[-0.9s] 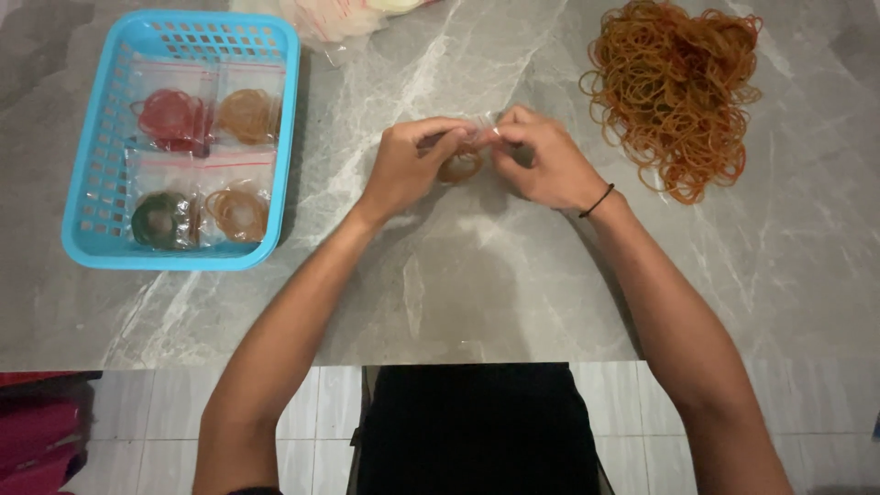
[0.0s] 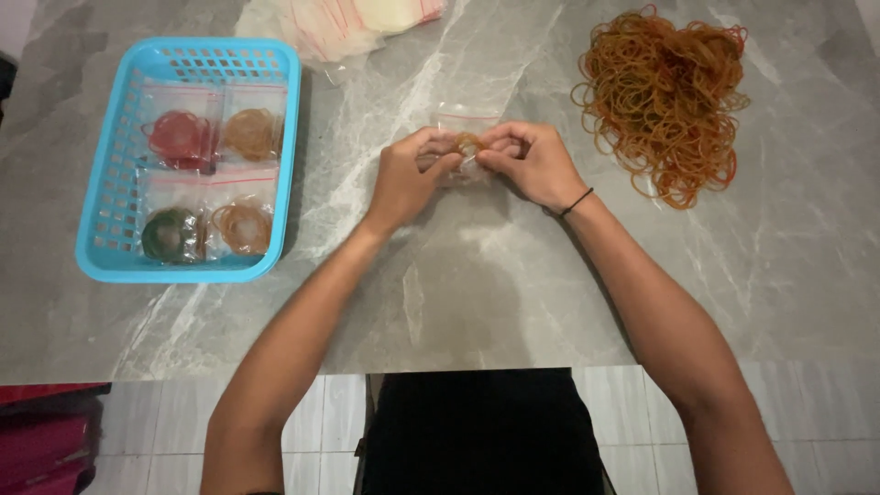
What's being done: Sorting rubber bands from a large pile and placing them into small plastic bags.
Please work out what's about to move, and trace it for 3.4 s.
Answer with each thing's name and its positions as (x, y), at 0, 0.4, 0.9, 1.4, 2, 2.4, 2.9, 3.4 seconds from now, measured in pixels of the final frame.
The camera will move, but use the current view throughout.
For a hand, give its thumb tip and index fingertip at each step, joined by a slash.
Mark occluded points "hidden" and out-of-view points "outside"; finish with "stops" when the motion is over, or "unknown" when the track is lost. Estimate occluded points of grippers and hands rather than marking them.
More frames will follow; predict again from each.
small clear zip bag of tan rubber bands: (467, 146) (467, 169) (471, 162) (471, 161) (468, 171) (466, 179) (464, 179) (471, 148)
left hand: (463, 156)/(461, 138) (455, 140)/(458, 136) (445, 130)/(449, 131) (444, 128)/(447, 132) (457, 140)/(455, 135) (463, 143)/(462, 145) stops
right hand: (480, 159)/(476, 138) (472, 147)/(471, 135) (490, 129)/(487, 127) (491, 130)/(488, 130) (479, 139)/(478, 141) (474, 149)/(474, 146) stops

